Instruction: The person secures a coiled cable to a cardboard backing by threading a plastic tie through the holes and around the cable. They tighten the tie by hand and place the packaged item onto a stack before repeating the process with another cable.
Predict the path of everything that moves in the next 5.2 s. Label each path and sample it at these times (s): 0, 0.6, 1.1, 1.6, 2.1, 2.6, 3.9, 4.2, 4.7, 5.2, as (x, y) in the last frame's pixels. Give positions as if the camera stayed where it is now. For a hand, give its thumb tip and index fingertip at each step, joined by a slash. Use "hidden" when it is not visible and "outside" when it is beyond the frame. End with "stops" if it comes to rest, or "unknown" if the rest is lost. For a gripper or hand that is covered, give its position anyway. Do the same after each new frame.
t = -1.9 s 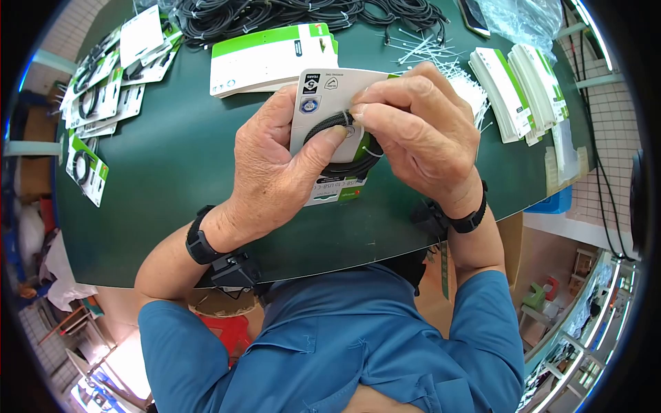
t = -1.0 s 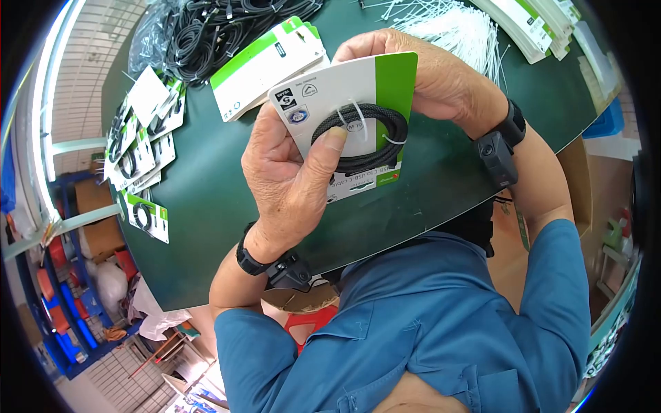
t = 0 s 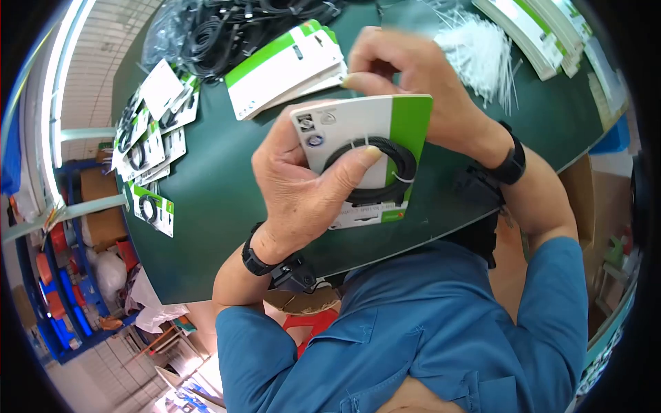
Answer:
green and white card with coiled cable attached: (367, 163) (312, 121) (121, 192) (131, 134) stops
coiled black braided cable: hidden hidden hidden hidden (211, 38) (163, 36) (345, 42) (336, 57) (289, 57) (306, 73)
left hand: (371, 151)/(343, 107) (250, 110)/(237, 87) (96, 201)/(94, 205) (103, 161)/(93, 160) (216, 44)/(206, 31) (163, 24)/(165, 31) (323, 62)/(324, 47) (291, 69)/(317, 54) (285, 69)/(276, 36) (365, 107)/(372, 52)
right hand: (355, 83)/(369, 78) (383, 20)/(387, 29) (362, 45)/(368, 50) (365, 43)/(376, 48) (379, 43)/(392, 47) (370, 56)/(384, 56) (380, 32)/(347, 66) (374, 37)/(350, 78) (353, 82)/(354, 99) (379, 61)/(332, 60)

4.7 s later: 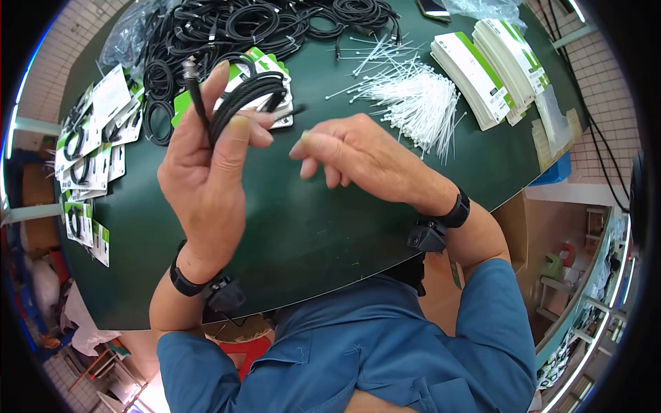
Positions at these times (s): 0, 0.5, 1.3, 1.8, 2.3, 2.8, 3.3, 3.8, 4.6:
coiled black braided cable: (246, 105) (261, 128) (282, 119) (284, 151) (283, 151) (280, 122) (286, 119) (285, 128) (315, 156)
left hand: (240, 120)/(236, 78) (311, 165)/(329, 119) (218, 104)/(257, 85) (281, 149)/(288, 124) (279, 150)/(275, 116) (336, 183)/(319, 103) (312, 161)/(324, 124) (309, 164)/(308, 155) (301, 209)/(330, 200)
right hand: (303, 140)/(298, 150) (336, 136)/(287, 116) (333, 91)/(302, 132) (307, 133)/(307, 160) (305, 148)/(313, 165) (316, 110)/(311, 147) (316, 126)/(312, 98) (331, 173)/(313, 97) (357, 204)/(344, 172)

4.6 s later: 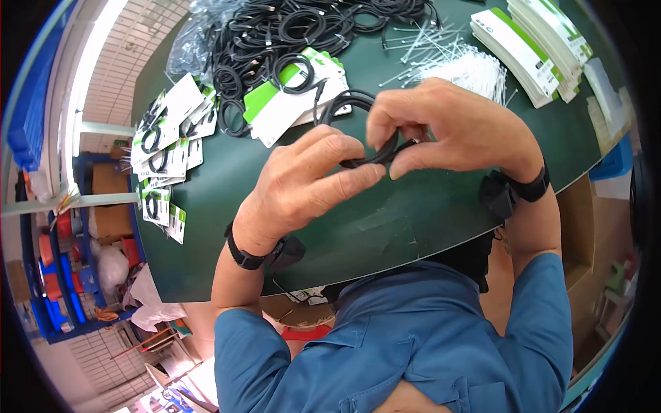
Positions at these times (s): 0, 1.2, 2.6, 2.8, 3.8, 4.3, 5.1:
coiled black braided cable: (358, 128) (366, 53) (367, 54) (373, 37) (344, 81) (335, 115) (318, 137)
green and white backing card: (291, 98) (291, 98) (237, 46) (279, 58) (327, 144) (338, 148) (325, 148)
coiled black cable: (293, 73) (293, 49) hidden hidden hidden hidden hidden
left hand: (352, 178)/(374, 166) (297, 72)/(272, 55) (229, 68)/(227, 65) (252, 84)/(248, 81) (306, 134)/(354, 146) (334, 167)/(353, 155) (317, 136)/(327, 133)
right hand: (399, 171)/(384, 140) (384, 89)/(386, 80) (382, 89)/(383, 80) (391, 78)/(389, 63) (349, 116)/(352, 102) (365, 157)/(357, 142) (335, 172)/(332, 156)

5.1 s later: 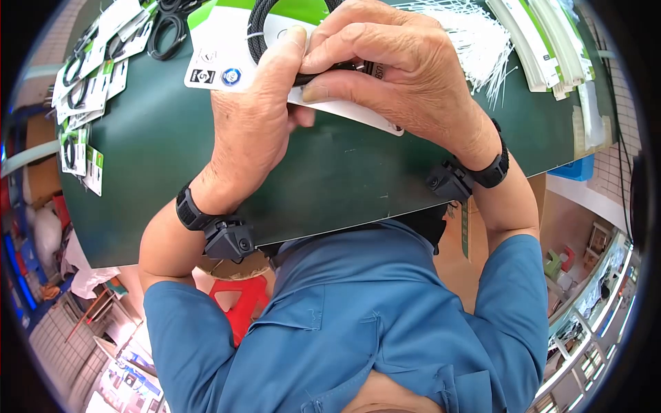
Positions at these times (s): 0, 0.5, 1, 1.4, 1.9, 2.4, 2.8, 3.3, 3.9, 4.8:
coiled black braided cable: (299, 33) (298, 41) (301, 37) (261, 18) (258, 17) (256, 16) (261, 19) (266, 25) (285, 66) hidden
green and white backing card: (299, 57) (300, 65) (295, 60) (276, 40) (276, 40) (276, 40) (279, 41) (282, 46) (273, 60) (383, 182)
white plastic zip tie: hidden hidden hidden hidden (394, 12) (396, 18) (396, 15) (391, 8) outside (438, 22)
left hand: (297, 33)/(309, 35) (293, 42)/(301, 47) (291, 45)/(297, 51) (252, 26)/(251, 19) unknown
right hand: (317, 88)/(321, 61) (324, 93)/(313, 60) (315, 89)/(314, 67) outside (401, 5)/outside (400, 16)/(408, 12) (395, 14)/(406, 8) (389, 8)/(402, 8) outside (443, 18)/outside

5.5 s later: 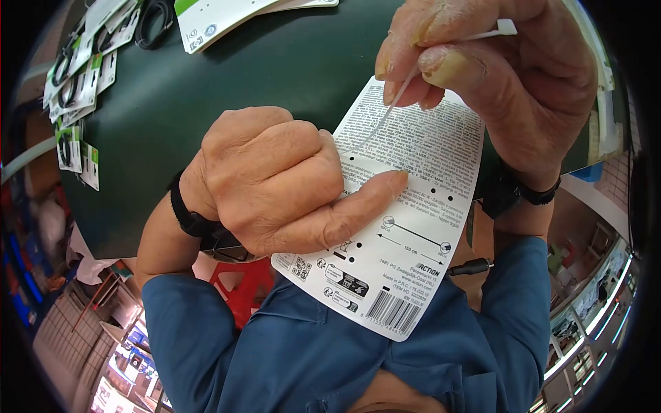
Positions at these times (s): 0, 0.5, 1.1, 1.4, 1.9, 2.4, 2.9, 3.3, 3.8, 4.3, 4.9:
green and white backing card: (393, 206) (389, 206) (386, 204) (384, 199) outside outside outside outside (245, 0) outside outside
white plastic zip tie: (423, 62) (395, 72) (381, 117) (394, 110) (263, 82) (259, 77) (261, 76) (263, 76) (270, 85) (279, 95) (295, 75)
left hand: (335, 187)/(388, 178) (333, 192)/(383, 175) (336, 187)/(378, 164) (351, 177)/(392, 148) (241, 6)/outside outside outside (241, 3)/outside (261, 12)/outside (267, 16)/outside (258, 10)/outside
right hand: (423, 67)/(456, 24) (395, 91)/(428, 50) (388, 131)/(394, 111) (394, 125)/(405, 106) (422, 20)/outside (323, 84)/(292, 71) (317, 71)/(296, 64) (306, 59)/(279, 55) (301, 76)/(276, 65) (300, 75)/(283, 70) (310, 61)/(297, 47)

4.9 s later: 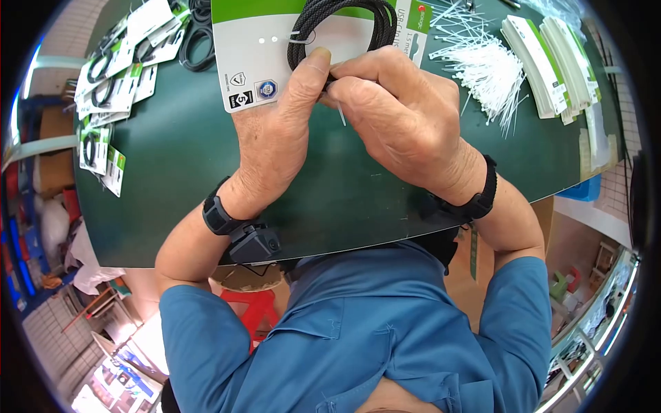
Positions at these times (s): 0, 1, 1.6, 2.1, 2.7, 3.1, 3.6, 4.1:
coiled black braided cable: (343, 39) outside outside (402, 9) (405, 20) (409, 25) (416, 11) (416, 14)
green and white backing card: (318, 43) outside outside (373, 15) (381, 20) (381, 22) (382, 10) (381, 11)
white plastic zip tie: (340, 109) (372, 88) (370, 105) (428, 77) (406, 35) (407, 37) (424, 60) (429, 73)
left hand: (320, 57)/(308, 40) outside (357, 5)/outside (372, 32)/(357, 2) (387, 47)/(378, 17) (392, 49)/(383, 23) (387, 51)/(399, 27) (387, 56)/(399, 32)
right hand: (350, 100)/(345, 89) (375, 118)/(393, 103) (369, 137)/(393, 128) (406, 69)/(427, 59) (409, 33)/(413, 11) (413, 48)/(407, 23) (420, 62)/(426, 50) (431, 53)/(435, 52)

